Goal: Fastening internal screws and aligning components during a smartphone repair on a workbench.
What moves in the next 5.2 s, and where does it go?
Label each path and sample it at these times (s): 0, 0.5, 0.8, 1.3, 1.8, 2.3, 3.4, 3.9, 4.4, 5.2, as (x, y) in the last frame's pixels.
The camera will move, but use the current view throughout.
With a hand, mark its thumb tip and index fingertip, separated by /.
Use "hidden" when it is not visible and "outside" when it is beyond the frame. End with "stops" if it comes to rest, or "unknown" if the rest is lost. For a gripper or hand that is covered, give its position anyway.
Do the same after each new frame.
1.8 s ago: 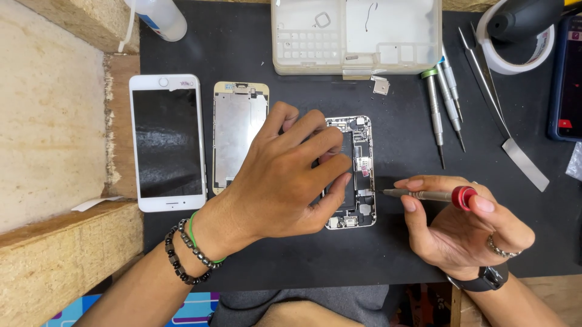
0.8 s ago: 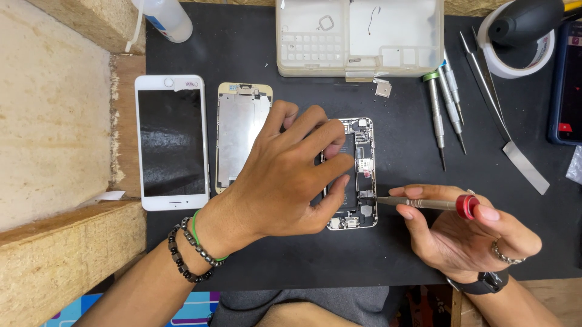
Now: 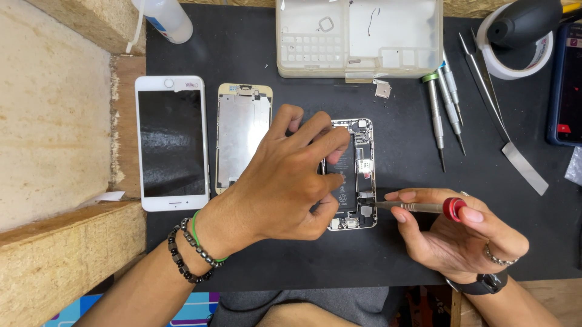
red-capped silver screwdriver: (418, 207) (420, 203) (420, 203) (438, 198) (438, 198) (424, 200) (411, 214) (459, 185) (477, 157) (471, 158)
left hand: (318, 186)/(308, 194) (320, 185)/(311, 193) (320, 185)/(311, 193) (340, 209)/(362, 199) (341, 206)/(348, 205) (331, 200)/(326, 204) (331, 198)/(326, 204) (273, 117)/(299, 111) (352, 258)/(373, 124) (354, 230)/(361, 113)
right hand: (394, 210)/(469, 213) (402, 206)/(475, 212) (400, 205)/(472, 213) (417, 195)/(490, 197) (415, 192)/(495, 205) (401, 202)/(480, 211) (388, 214)/(458, 232) (433, 176)/(512, 188) (469, 149)/(544, 140) (461, 152)/(536, 140)

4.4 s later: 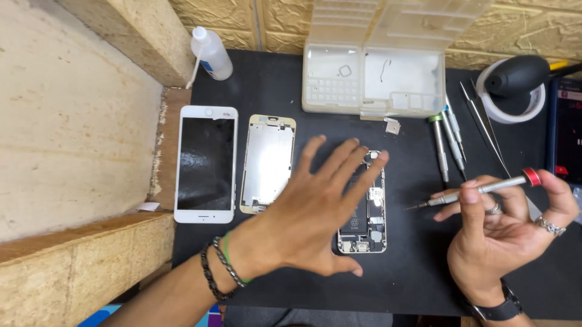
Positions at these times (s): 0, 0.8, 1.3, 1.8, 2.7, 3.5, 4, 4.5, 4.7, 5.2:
red-capped silver screwdriver: (477, 190) (472, 190) (469, 190) (471, 190) (473, 186) (474, 184) (474, 186) (478, 178) (486, 177) (470, 178)
open phone body with battery: (362, 204) (363, 204) (356, 190) (354, 193) (360, 197) stops
left hand: (362, 280)/(384, 157) (365, 252)/(374, 146) (384, 246)/(348, 132) (349, 238)/(355, 132) (405, 242)/(388, 189) unknown
right hand: (471, 183)/(536, 178) (464, 185)/(530, 178) (464, 183)/(532, 176) (462, 184)/(530, 177) (465, 181)/(534, 174) (467, 177)/(533, 174) (468, 177)/(536, 172) (473, 173)/(542, 169) (475, 173)/(545, 169) (457, 171)/(481, 178)

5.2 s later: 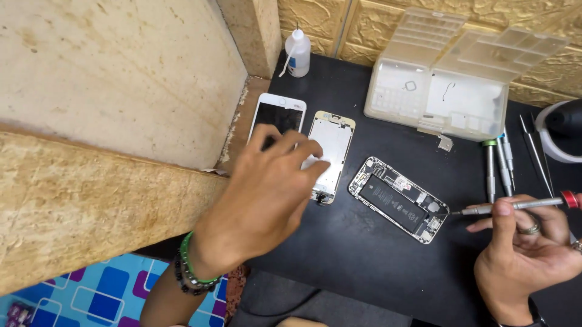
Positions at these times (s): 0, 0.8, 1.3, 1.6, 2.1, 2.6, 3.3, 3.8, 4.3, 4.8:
red-capped silver screwdriver: (517, 205) (513, 207) (523, 204) (523, 204) (545, 202) (519, 177) (491, 183) (479, 204) (529, 174) (517, 175)
phone screen assembly with metal backplate: (329, 153) (337, 150) (343, 147) (339, 144) (414, 126) (425, 112) (433, 153) (420, 144) (415, 173) (407, 177)
left hand: (298, 190)/(321, 171) (326, 186)/(336, 191) (341, 173)/(342, 174) (328, 184)/(347, 161) (397, 121)/(413, 121) (425, 109)/(419, 74) (442, 169)/(438, 135) (437, 174)/(421, 95) (411, 140)/(449, 182) (419, 149)/(445, 192)
right hand: (504, 197)/(528, 206) (507, 199)/(575, 203) (530, 199)/outside (528, 201)/outside (549, 202)/outside (479, 161)/(514, 141) (463, 156)/(469, 158) (450, 166)/(460, 169) (486, 154)/(490, 146) (456, 152)/(481, 145)

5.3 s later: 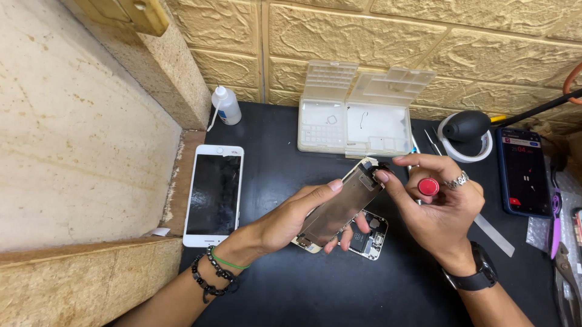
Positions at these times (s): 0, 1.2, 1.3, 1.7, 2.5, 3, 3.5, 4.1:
red-capped silver screwdriver: (426, 191) (425, 169) (421, 172) (431, 178) (428, 181) (433, 182) (362, 204) (359, 202)
open phone body with battery: (360, 234) (360, 234) (360, 234) (360, 234) (360, 234) (360, 234) (335, 217) (336, 220)
phone screen assembly with metal backplate: (338, 205) (319, 149) (325, 158) (334, 167) (331, 175) (328, 179) (281, 140) (300, 156)
left hand: (339, 180)/(365, 229) (317, 158)/(306, 155) (321, 163)/(311, 154) (321, 163)/(321, 156) (318, 165)/(316, 158) (314, 165)/(307, 154) (274, 133)/(274, 136) (294, 144)/(276, 168)
right hand: (383, 170)/(399, 163) (392, 155)/(394, 146) (388, 159)/(391, 151) (400, 169)/(401, 163) (395, 172)/(393, 164) (401, 173)/(396, 161) (327, 245)/(354, 195) (321, 228)/(370, 199)

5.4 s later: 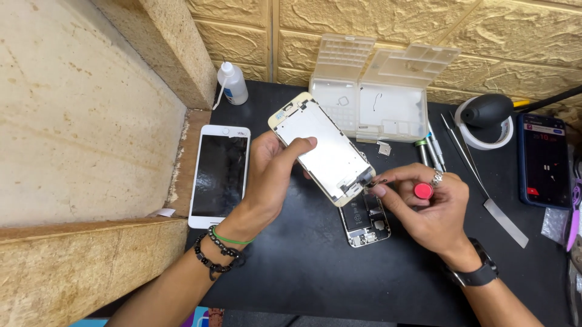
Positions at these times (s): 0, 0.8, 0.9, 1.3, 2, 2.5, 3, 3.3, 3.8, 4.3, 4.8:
red-capped silver screwdriver: (423, 193) (410, 178) (405, 182) (401, 179) (403, 172) (416, 169) (419, 167) (409, 173) (404, 172) (451, 192) (419, 182)
phone screen assembly with metal backplate: (322, 149) (344, 142) (350, 147) (362, 156) (345, 144) (348, 146) (350, 143) (354, 152) (354, 152) (376, 161) (364, 161)
left hand: (320, 138)/(314, 146) (343, 148)/(336, 142) (346, 151)/(338, 147) (352, 160)/(353, 153) (339, 148)/(340, 140) (335, 157)/(318, 141) (337, 147)/(339, 140) (339, 150)/(343, 150) (342, 152)/(345, 151) (348, 161)/(347, 155) (353, 169)/(335, 163)
right hand: (375, 185)/(378, 181) (377, 167)/(380, 147) (372, 170)/(376, 149) (374, 168)/(374, 158) (366, 170)/(378, 146) (383, 158)/(396, 148) (386, 156)/(403, 128) (381, 160)/(384, 139) (373, 163)/(376, 139) (395, 160)/(412, 154) (384, 164)/(393, 152)

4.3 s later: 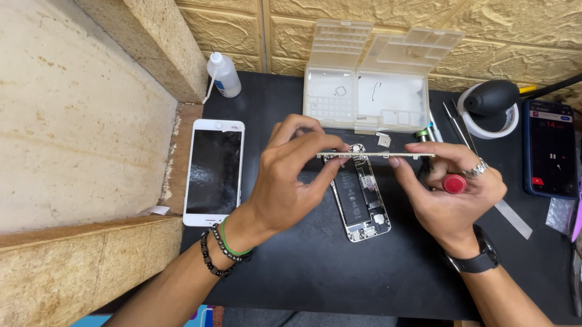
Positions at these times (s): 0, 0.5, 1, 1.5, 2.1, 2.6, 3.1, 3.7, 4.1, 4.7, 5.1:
red-capped silver screwdriver: (453, 185) (420, 175) (415, 173) (431, 175) (403, 168) (396, 163) (393, 159) (403, 172) (388, 190) (416, 170) (423, 169)
open phone body with battery: (358, 193) (358, 193) (358, 193) (358, 193) (358, 193) (358, 193) (358, 193) (358, 193) (355, 192) (340, 186) (340, 187)
phone screen assembly with metal backplate: (375, 155) (363, 155) (366, 143) (364, 135) (338, 142) (353, 138) (367, 133) (334, 113) (334, 118) (337, 124) (338, 126)
green-capped silver screwdriver: (424, 138) (424, 138) (424, 138) (424, 138) (424, 138) (424, 138) (424, 138) (424, 138) (424, 138) (410, 152) (415, 150)
left hand: (345, 156)/(344, 150) (351, 163)/(332, 159) (346, 151)/(347, 143) (335, 139)/(331, 143) (363, 147)/(346, 122) (350, 142)/(364, 121) (355, 142)/(366, 121) (320, 127)/(321, 113) (315, 127)/(319, 109) (319, 132)/(325, 113) (319, 133)/(327, 115)
right hand: (395, 153)/(412, 147) (384, 157)/(392, 144) (381, 156)/(395, 143) (393, 155)/(424, 118) (368, 150)/(370, 143) (369, 147)/(373, 141) (371, 143)/(371, 138) (367, 172)/(385, 162) (384, 189)/(388, 185) (393, 172)/(415, 167) (420, 172)/(427, 165)

